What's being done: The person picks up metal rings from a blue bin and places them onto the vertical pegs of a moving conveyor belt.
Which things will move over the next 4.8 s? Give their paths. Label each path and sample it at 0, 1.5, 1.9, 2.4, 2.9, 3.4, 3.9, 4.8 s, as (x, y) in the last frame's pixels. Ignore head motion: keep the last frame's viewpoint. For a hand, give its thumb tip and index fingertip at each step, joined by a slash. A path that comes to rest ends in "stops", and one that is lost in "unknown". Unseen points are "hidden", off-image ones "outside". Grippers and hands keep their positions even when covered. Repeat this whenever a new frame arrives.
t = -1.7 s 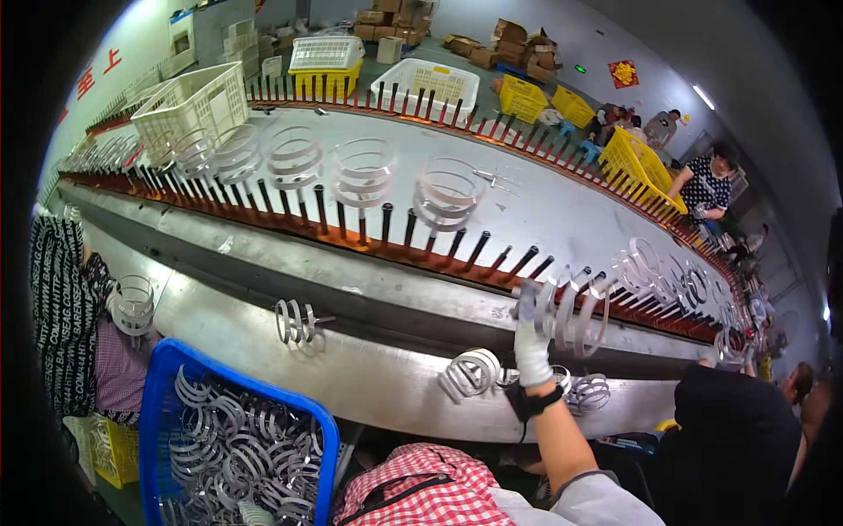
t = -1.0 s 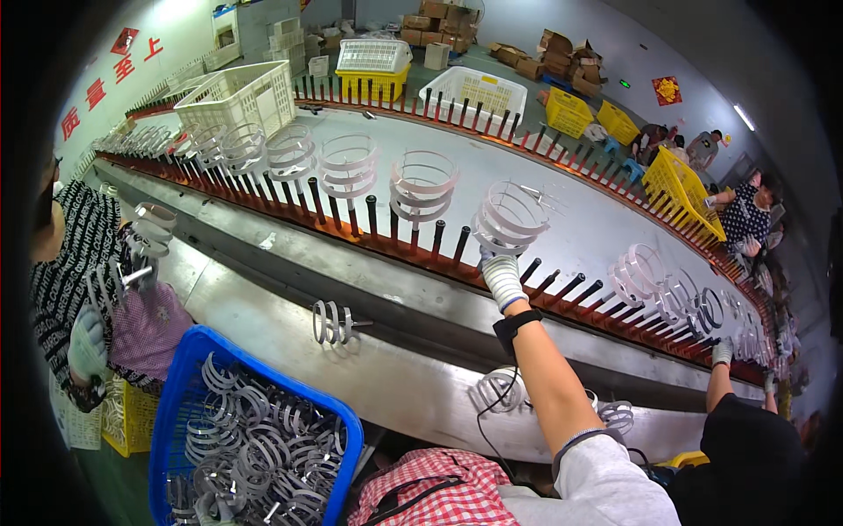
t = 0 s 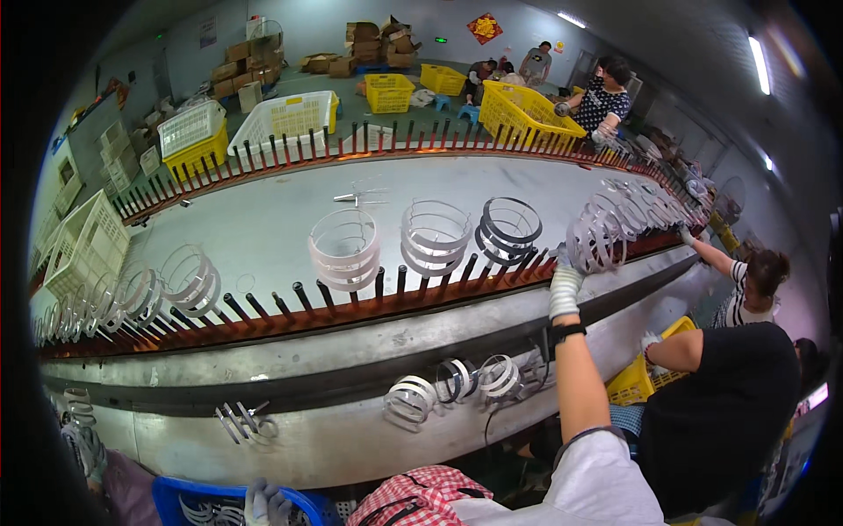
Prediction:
silver triple-band ring frame: (595, 239) (635, 236) stops
silver triple-band ring frame: hidden outside outside (444, 422) (456, 383) (487, 428) stops
silver triple-band ring frame: hidden hidden hidden hidden hidden hidden (716, 377) (721, 304)
left hand: (272, 487)/(273, 472) outside outside unknown
right hand: (583, 250)/(591, 246) (472, 382)/(457, 374) outside (504, 461)/(492, 443) (517, 419)/(513, 401) outside (672, 396)/(654, 398) (698, 307)/(700, 298)

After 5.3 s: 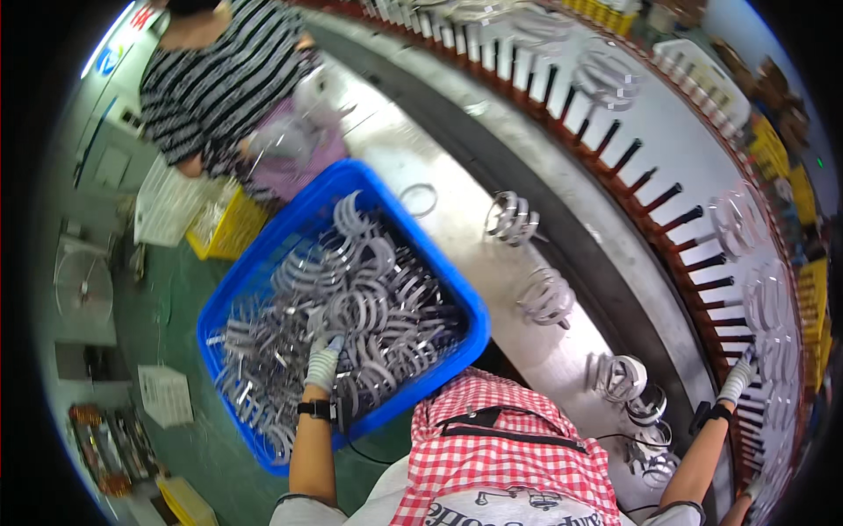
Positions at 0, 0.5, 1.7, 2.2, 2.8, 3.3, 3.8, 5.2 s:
silver triple-band ring frame: (771, 352) (769, 297) hidden hidden hidden hidden hidden hidden
left hand: (345, 341)/(347, 338) (310, 398)/(303, 391) (226, 386)/(208, 372) (233, 383)/(230, 370) (297, 507)/(306, 481) outside outside unknown
right hand: (748, 343)/(753, 349) (672, 380)/(668, 367) (428, 473)/(420, 448) outside unknown

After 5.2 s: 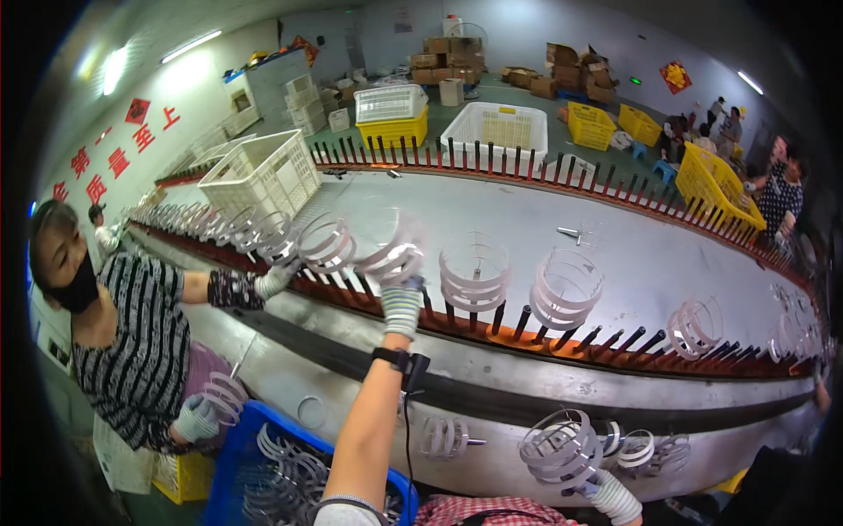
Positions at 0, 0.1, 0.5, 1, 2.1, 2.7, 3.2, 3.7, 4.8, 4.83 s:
silver triple-band ring frame: (445, 437) (445, 437) (445, 437) (445, 437) (445, 437) (635, 403) (535, 256) (541, 253) hidden hidden
silver triple-band ring frame: (393, 246) (347, 248) (364, 249) (302, 265) (243, 240) hidden hidden hidden hidden hidden
silver triple-band ring frame: (562, 448) (567, 446) (581, 446) (618, 376) (434, 261) (434, 261) (434, 261) hidden hidden hidden
left hand: (413, 270)/(411, 266) (389, 264)/(390, 257) (381, 280)/(378, 277) (326, 289)/(319, 284) (424, 446)/(421, 437) (388, 478)/(385, 470) (434, 500)/(428, 490) outside unknown
right hand: (574, 486)/(568, 475) (579, 488)/(572, 478) (598, 482)/(589, 472) (592, 383)/(586, 371) (519, 433)/(517, 425) (586, 412)/(587, 399) (537, 319)/(536, 308) (537, 344)/(537, 314) outside outside

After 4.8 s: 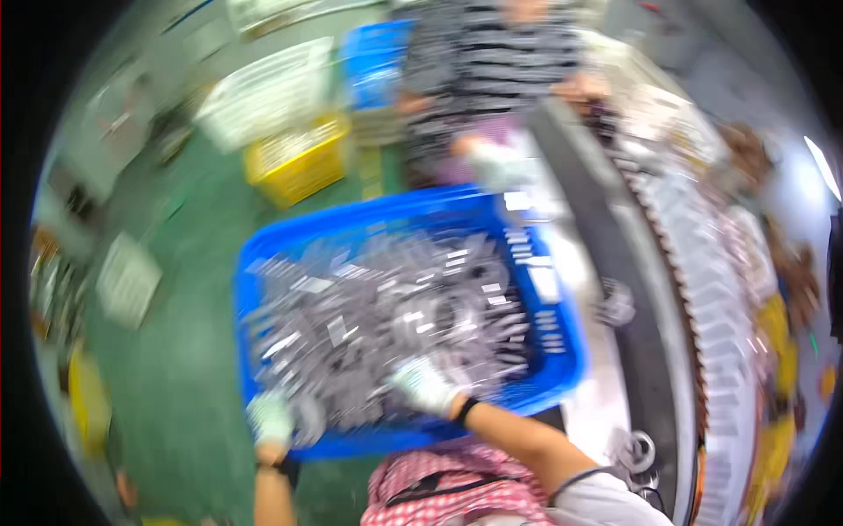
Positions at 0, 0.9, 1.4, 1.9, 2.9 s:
silver triple-band ring frame: hidden hidden (698, 450) (738, 423) hidden
left hand: (294, 401)/(291, 394) (458, 383)/(446, 363) (712, 457)/(717, 449) (650, 499)/(661, 480) (385, 506)/(381, 496)
right hand: (407, 387)/(398, 382) (722, 411)/(725, 410) (675, 468)/(690, 447) (715, 444)/(724, 436) (542, 523)/(544, 501)

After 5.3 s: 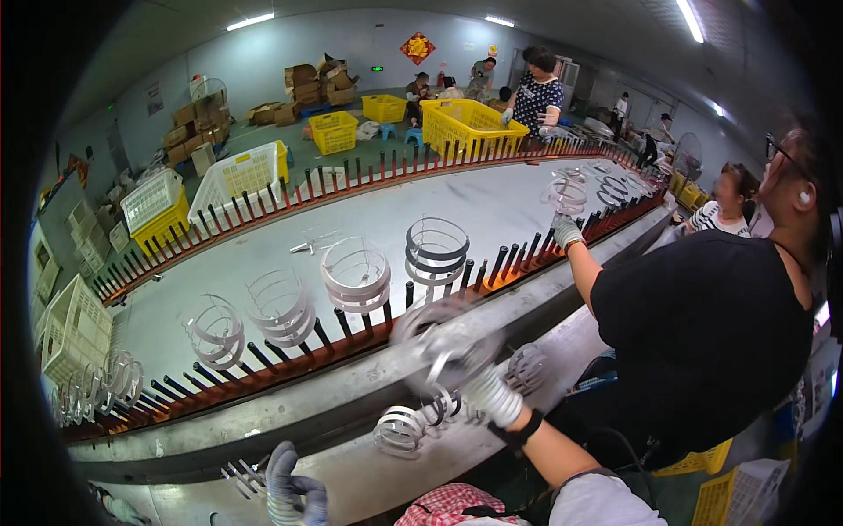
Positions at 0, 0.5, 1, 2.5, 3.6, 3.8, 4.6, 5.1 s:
silver triple-band ring frame: (445, 345) (497, 212) (499, 226) (499, 226) (499, 226) hidden hidden hidden
white triple-band ring frame: (399, 430) (399, 430) (479, 375) (571, 316) (508, 224) (508, 224) (508, 224) hidden
dark ring frame with white middle band: (440, 409) (440, 409) (440, 409) (440, 409) (598, 289) (592, 295) (588, 294) (591, 284)
white ring frame with dark band: (508, 382) (508, 382) (508, 382) (508, 382) (508, 382) (508, 382) (508, 382) (611, 261)
left hand: (311, 488)/(292, 460) (339, 525)/(335, 520) (480, 384)/(481, 390) (543, 424)/(528, 428) (613, 344)/(605, 348) (620, 327)/(615, 334) (599, 298)/(590, 305) (598, 291)/(594, 294)
right hand: (436, 379)/(428, 363) (480, 245)/(479, 241) (501, 323)/(495, 307) (551, 333)/(541, 328) (609, 285)/(608, 275) (615, 297)/(609, 295) (647, 278)/(642, 274) (604, 279)/(603, 278)

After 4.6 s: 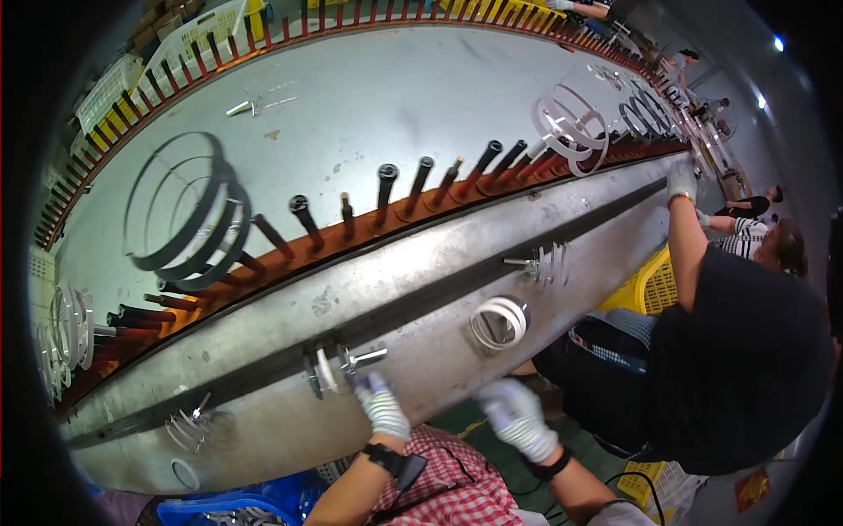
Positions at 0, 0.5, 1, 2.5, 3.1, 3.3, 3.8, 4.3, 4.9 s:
dark ring frame with white middle band: (332, 368) (311, 371) (78, 331) hidden hidden hidden hidden hidden hidden
white ring frame with dark band: (499, 323) (476, 285) (389, 188) (82, 258) (82, 258) (82, 258) (82, 258) (82, 258) hidden
gray triple-band ring frame: (547, 264) (547, 264) (547, 264) (578, 236) (176, 145) (175, 168) (91, 197) (56, 264) hidden
left hand: (373, 373)/(362, 370) (349, 374)/(351, 369) (99, 319)/(88, 312) (248, 425)/(238, 409) (298, 524)/(281, 506) outside outside outside outside
right hand: (491, 401)/(486, 384) (478, 291)/(484, 284) (349, 230)/(342, 202) (541, 239)/(537, 238) (255, 202)/(248, 183) (248, 180)/(238, 177) (140, 166)/(147, 162) (115, 229)/(124, 216) (335, 501)/(331, 498)

